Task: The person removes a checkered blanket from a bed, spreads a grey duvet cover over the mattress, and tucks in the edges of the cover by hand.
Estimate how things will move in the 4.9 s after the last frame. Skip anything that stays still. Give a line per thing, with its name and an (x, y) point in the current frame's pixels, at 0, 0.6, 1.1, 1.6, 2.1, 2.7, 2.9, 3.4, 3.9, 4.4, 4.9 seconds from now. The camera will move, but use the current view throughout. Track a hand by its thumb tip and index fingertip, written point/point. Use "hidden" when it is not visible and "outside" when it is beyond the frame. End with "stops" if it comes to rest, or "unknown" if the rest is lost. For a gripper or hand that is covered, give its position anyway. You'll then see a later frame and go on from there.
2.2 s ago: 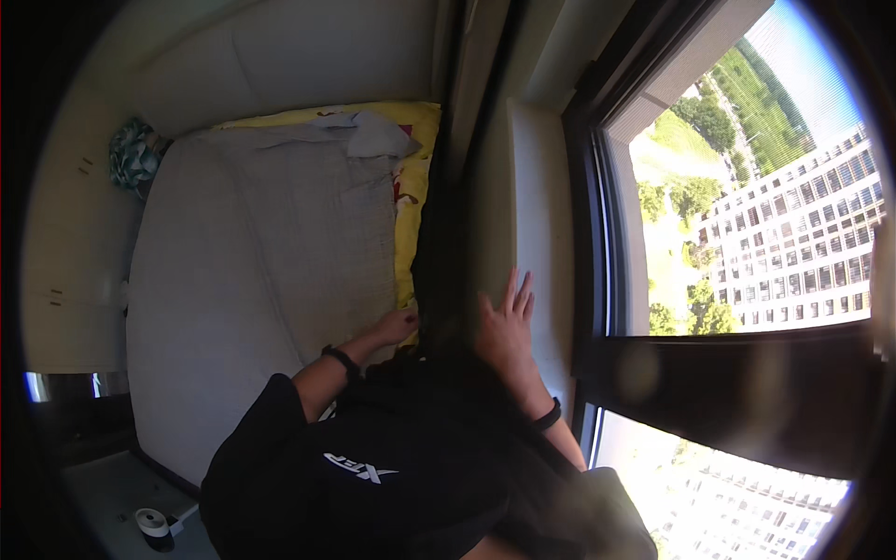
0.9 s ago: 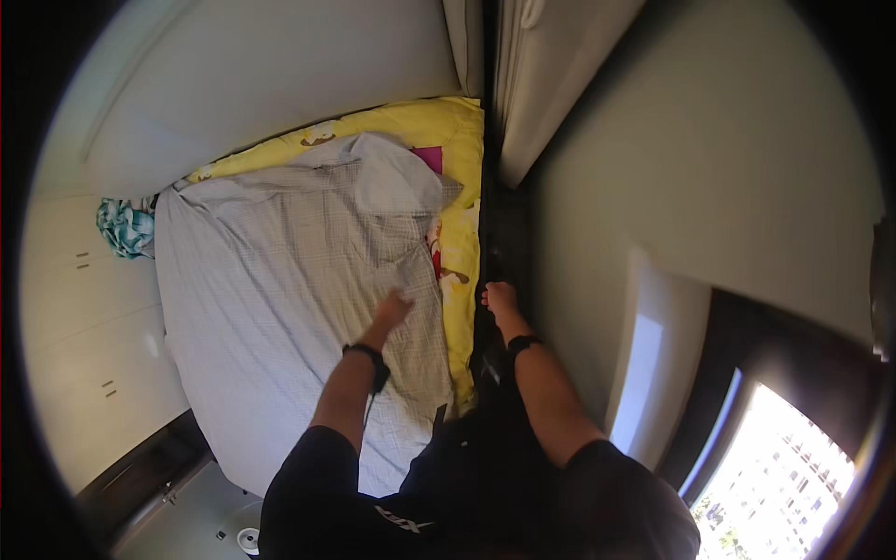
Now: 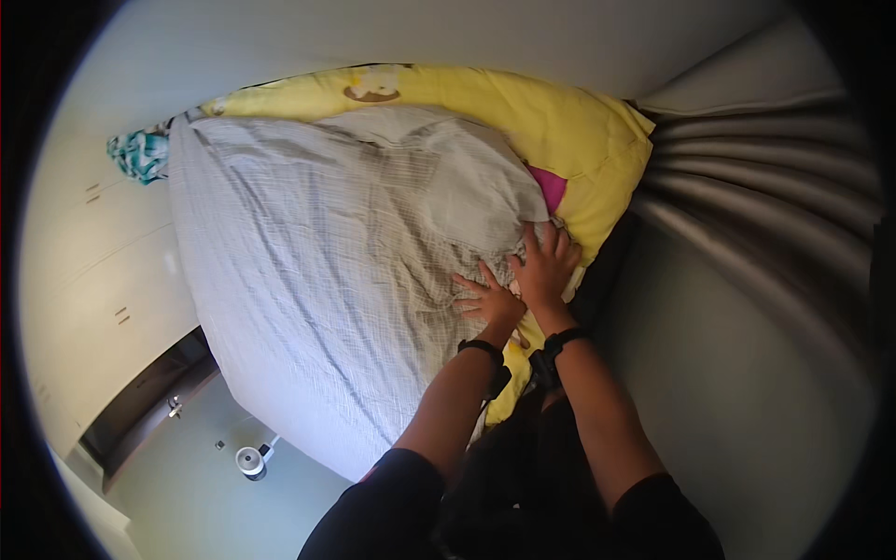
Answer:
grey checkered bed sheet: (343, 266) (354, 273) (379, 261) (353, 261) (445, 258) (443, 259) (435, 260) (416, 265) (406, 264) stops
yellow and pink quilt: (567, 154) (567, 154) (567, 154) (567, 154) (567, 154) (567, 154) (567, 154) (567, 154) (546, 145) (577, 153) (565, 145)
left hand: (519, 281)/(479, 255) (521, 313)/(489, 265) (523, 387)/(520, 384) (560, 375)/(563, 372) (569, 114)/(571, 109) (596, 141)/(584, 109) (567, 140)/(565, 125) (542, 211)/(545, 202) (553, 116)/(545, 131) (578, 106)/(580, 113) (540, 197)/(551, 176)
right hand: (523, 247)/(536, 219) (624, 181)/(616, 182) (714, 151)/(703, 152) (666, 141)/(684, 136) (624, 180)/(626, 185) (628, 135)/(632, 132) (618, 149)/(622, 149) (579, 265)/(583, 269) (608, 150)/(620, 156) (630, 137)/(638, 150) (614, 245)/(621, 236)

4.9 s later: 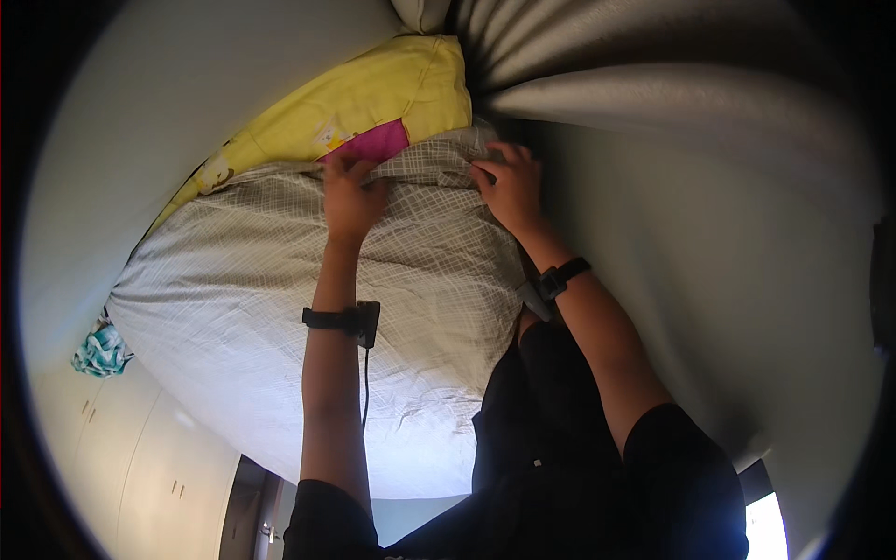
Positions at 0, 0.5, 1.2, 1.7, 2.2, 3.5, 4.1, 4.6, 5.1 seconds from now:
grey checkered bed sheet: (322, 308) (311, 266) (329, 269) (340, 254) (278, 297) (244, 331) (215, 326) (208, 328) (206, 327)
left hand: (376, 172)/(370, 147) (388, 103)/(348, 62) (368, 88)/(355, 71) (372, 91)/(350, 77) (342, 69)/(333, 69) unknown
right hand: (479, 160)/(481, 148) (479, 59)/(491, 40) (433, 31)/(444, 32) (432, 41)/(442, 39) (434, 92)/(431, 78) (271, 112)/(281, 93) (193, 229)/(182, 230) (178, 228)/(174, 224) (162, 213)/(159, 211)

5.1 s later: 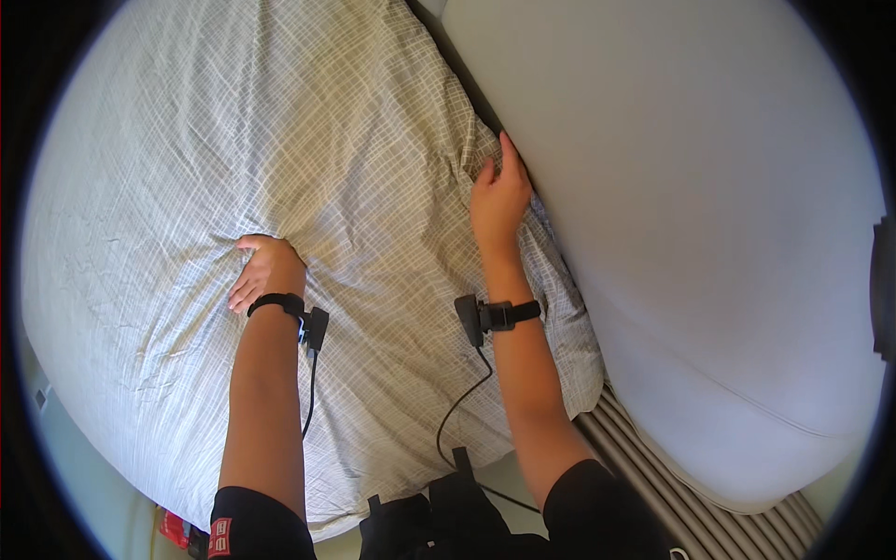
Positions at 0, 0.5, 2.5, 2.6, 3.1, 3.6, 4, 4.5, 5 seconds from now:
grey checkered bed sheet: (280, 224) (269, 227) (283, 198) (275, 218) (377, 336) (379, 347) (375, 380) (353, 408) (288, 425)
right hand: (494, 150)/(499, 145) (469, 151)/(481, 142) (449, 270)/(480, 240) (439, 366)/(462, 342) (416, 385)/(438, 362) (419, 385)/(445, 363) (423, 417)/(448, 400) (386, 442)/(417, 431) (394, 442)/(426, 434)

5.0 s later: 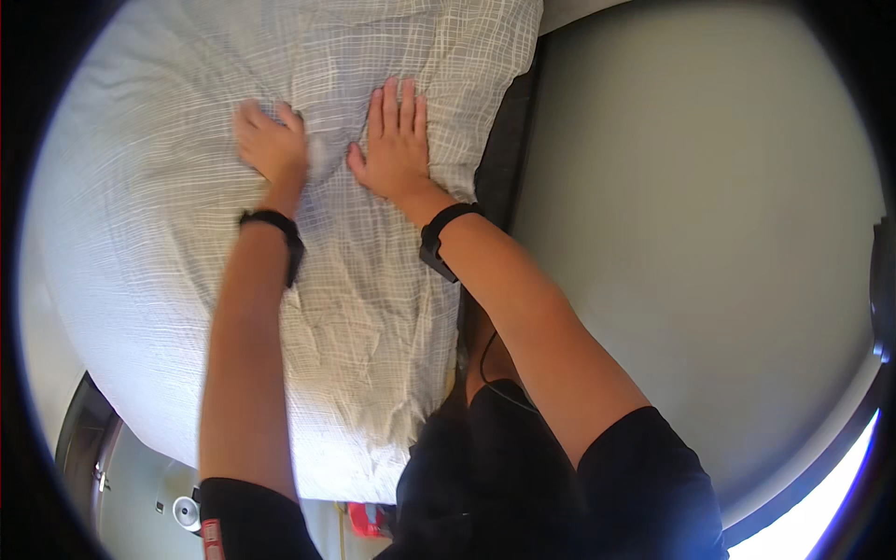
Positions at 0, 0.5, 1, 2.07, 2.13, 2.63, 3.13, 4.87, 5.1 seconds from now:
grey checkered bed sheet: (252, 238) (229, 210) (211, 206) (173, 283) (180, 285) (251, 385) (251, 385) (251, 385) (230, 382)
left hand: (287, 102)/(253, 98) (405, 394)/(393, 382) (400, 416)/(396, 409) (395, 449)/(391, 443) (392, 445)/(390, 437) (376, 483)/(375, 481) (370, 527)/(369, 520) (345, 508)/(344, 505) (353, 513)/(353, 510)
right hand: (355, 138)/(382, 89) (428, 320)/(449, 305) (450, 365)/(453, 367) (390, 402)/(403, 392) (398, 412)/(411, 397) (440, 438)/(442, 427) (436, 430)/(443, 426) (416, 480)/(416, 472) (412, 481)/(419, 471)

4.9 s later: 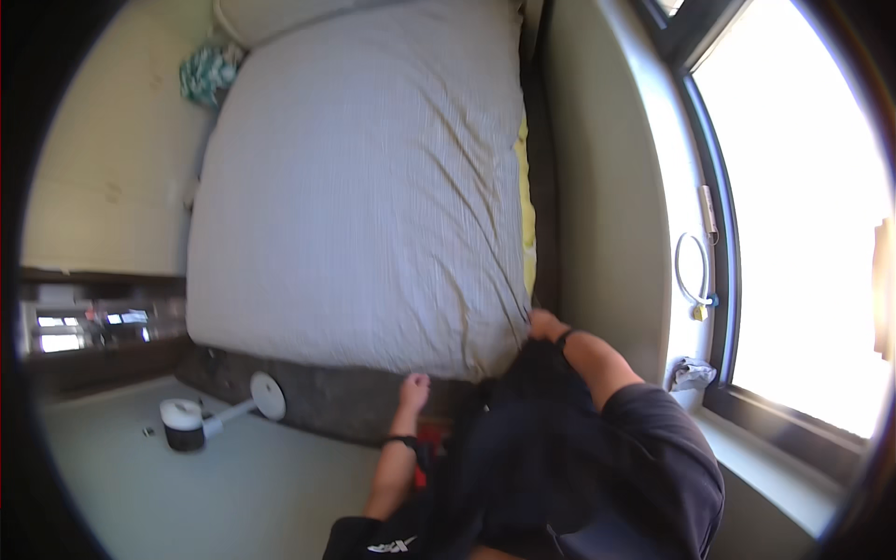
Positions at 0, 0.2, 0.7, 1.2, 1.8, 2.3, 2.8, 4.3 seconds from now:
grey checkered bed sheet: (364, 210) (370, 185) (362, 203) (338, 181) (326, 179) (294, 200) (319, 158) (387, 207)
left hand: (422, 384)/(421, 386) (431, 388)/(431, 389) (483, 318)/(476, 317) (407, 291)/(425, 301) (419, 308)/(426, 293) (352, 290)/(352, 277) (344, 273)/(342, 269) (450, 370)/(444, 364)
right hand: (522, 320)/(522, 317) (517, 338)/(526, 321) (484, 330)/(491, 326) (426, 351)/(435, 333) (392, 369)/(389, 360) (405, 361)/(399, 361) (422, 362)/(427, 345) (535, 425)/(535, 421)

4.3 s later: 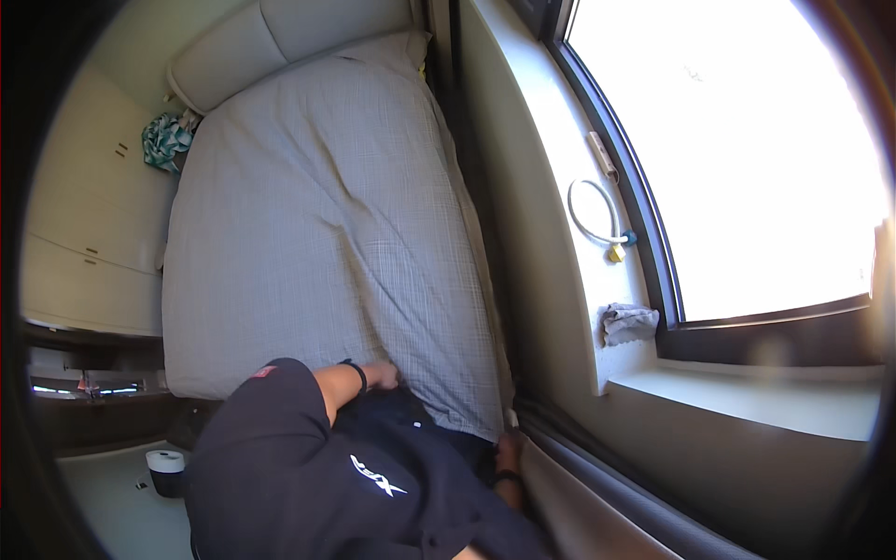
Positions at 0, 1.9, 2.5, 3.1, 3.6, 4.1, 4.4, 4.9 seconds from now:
grey checkered bed sheet: (329, 238) (259, 263) (256, 298) (249, 314) (237, 326) (234, 302) (218, 304) (285, 238)
left hand: (402, 379)/(397, 375) (218, 396)/(217, 400) (212, 398)/(210, 399) (206, 392)/(207, 394) (200, 406)/(198, 410) (184, 390)/(183, 389) (179, 400)/(180, 400) (202, 408)/(204, 409)
right hand: (509, 428)/(509, 424) (342, 419)/(347, 420) (314, 404)/(318, 409) (279, 408)/(286, 412) (257, 410)/(263, 417) (254, 408)/(258, 414) (257, 406)/(261, 413) (253, 393)/(258, 399)

